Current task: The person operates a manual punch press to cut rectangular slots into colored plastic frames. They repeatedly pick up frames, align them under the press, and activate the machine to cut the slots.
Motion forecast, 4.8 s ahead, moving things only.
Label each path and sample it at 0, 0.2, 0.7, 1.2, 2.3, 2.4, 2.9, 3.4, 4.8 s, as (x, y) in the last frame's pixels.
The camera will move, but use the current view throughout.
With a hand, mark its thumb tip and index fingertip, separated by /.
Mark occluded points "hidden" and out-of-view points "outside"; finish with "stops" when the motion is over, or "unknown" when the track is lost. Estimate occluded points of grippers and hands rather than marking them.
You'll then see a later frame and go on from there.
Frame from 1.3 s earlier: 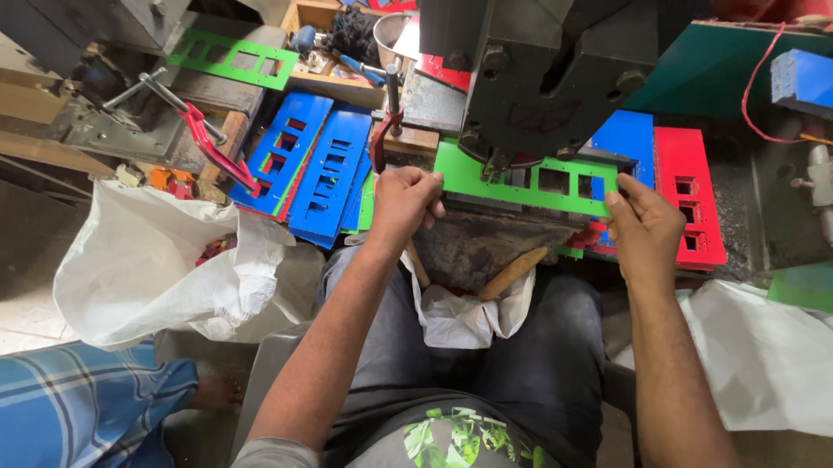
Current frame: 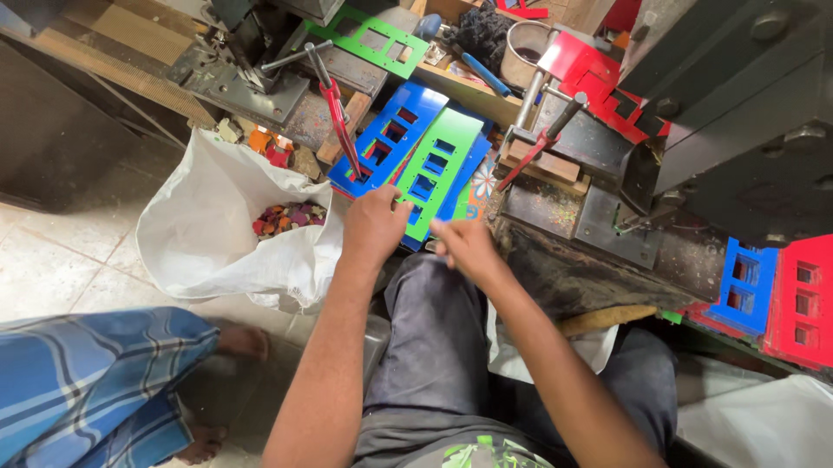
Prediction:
green slotted plastic frame: (436, 170) (440, 170) (436, 192) stops
red slotted plastic frame: (804, 299) (804, 299) (804, 299) (820, 302) (738, 356) (736, 345) (731, 291) (721, 282) (644, 251)
left hand: (418, 195)/(403, 186) (432, 212)/(416, 194) (454, 250)/(442, 227) (459, 286)/(448, 268) (707, 337)/(709, 354) (713, 329)/(713, 345) (674, 355)/(698, 300) (638, 341)/(687, 288) (561, 305)/(598, 261)
right hand: (417, 214)/(419, 236) (481, 349)/(476, 328) outside (807, 350)/outside outside outside outside (830, 363)/outside (733, 324)/(759, 306)

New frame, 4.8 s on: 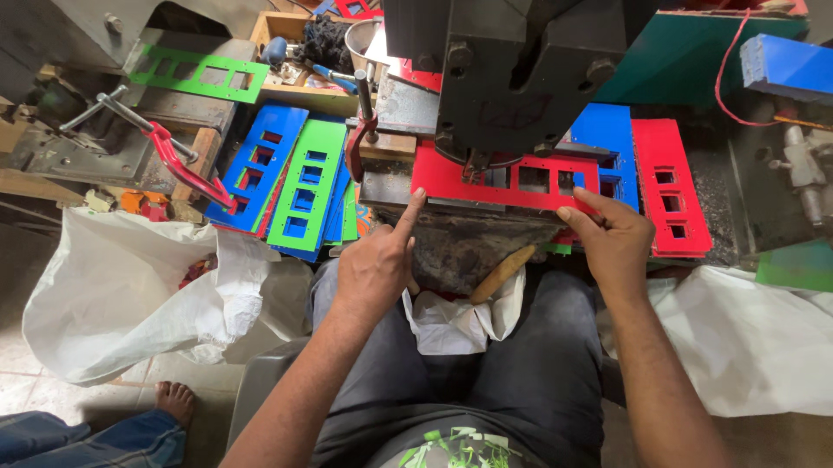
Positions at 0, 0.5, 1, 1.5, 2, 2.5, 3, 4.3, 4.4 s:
left hand: (411, 243)/(418, 190) (411, 245)/(418, 190) (411, 243)/(419, 191) (411, 242)/(419, 190) (410, 242)/(419, 190) (410, 242)/(419, 190) (409, 240)/(419, 190) (411, 230)/(413, 186) (410, 218)/(403, 186)

